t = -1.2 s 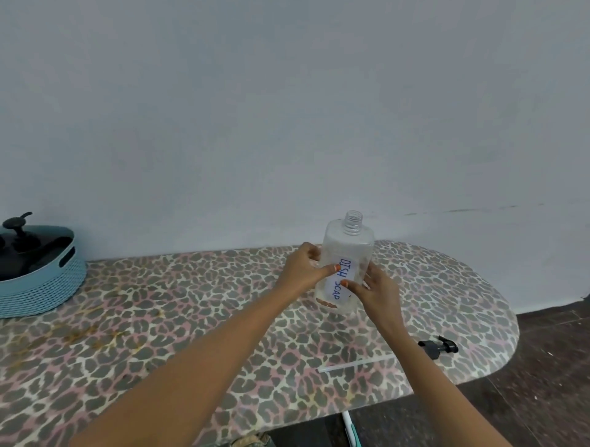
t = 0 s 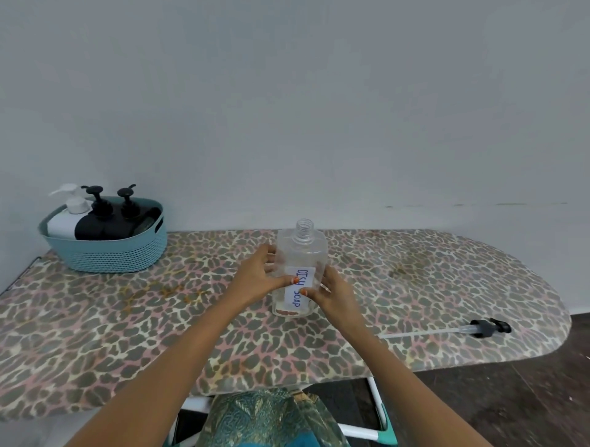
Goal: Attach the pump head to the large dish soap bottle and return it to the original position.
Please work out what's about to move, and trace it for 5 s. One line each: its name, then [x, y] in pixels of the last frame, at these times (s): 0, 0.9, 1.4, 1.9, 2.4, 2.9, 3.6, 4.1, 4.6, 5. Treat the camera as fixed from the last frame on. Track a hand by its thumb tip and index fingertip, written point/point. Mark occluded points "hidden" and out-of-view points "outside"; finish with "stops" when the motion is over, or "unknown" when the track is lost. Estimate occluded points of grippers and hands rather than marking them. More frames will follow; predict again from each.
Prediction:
black pump head with tube: [485, 328] [485, 328] [486, 326] [477, 254] [472, 122] [336, 162] [307, 218] stops
right hand: [302, 288]/[312, 262] [492, 319]/[493, 343] [475, 309]/[487, 340] [462, 250]/[461, 249] [447, 120]/[448, 119] [318, 177]/[324, 158] [285, 231]/[302, 215] [297, 239]/[304, 212] [301, 238]/[301, 212] [298, 238]/[297, 216]

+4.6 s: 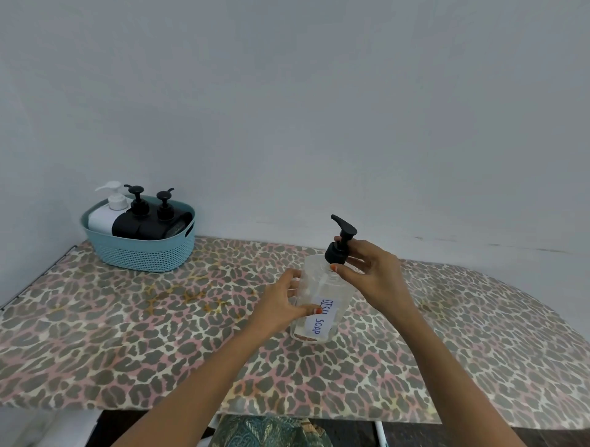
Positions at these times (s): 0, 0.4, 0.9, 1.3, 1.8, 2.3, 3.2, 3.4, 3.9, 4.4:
left hand: [323, 307]/[307, 274] [323, 308]/[306, 274] [324, 307]/[307, 275] [324, 305]/[307, 275] [323, 306]/[306, 274] [323, 306]/[306, 275] [322, 307]/[307, 275] [323, 305]/[307, 275] [323, 304]/[309, 270] [323, 320]/[314, 287]
right hand: [332, 265]/[334, 238] [329, 265]/[330, 241] [324, 261]/[328, 238] [319, 261]/[328, 229] [319, 259]/[338, 240] [317, 259]/[341, 243] [324, 263]/[320, 238] [326, 260]/[324, 243] [327, 302]/[342, 275] [325, 328]/[333, 304]

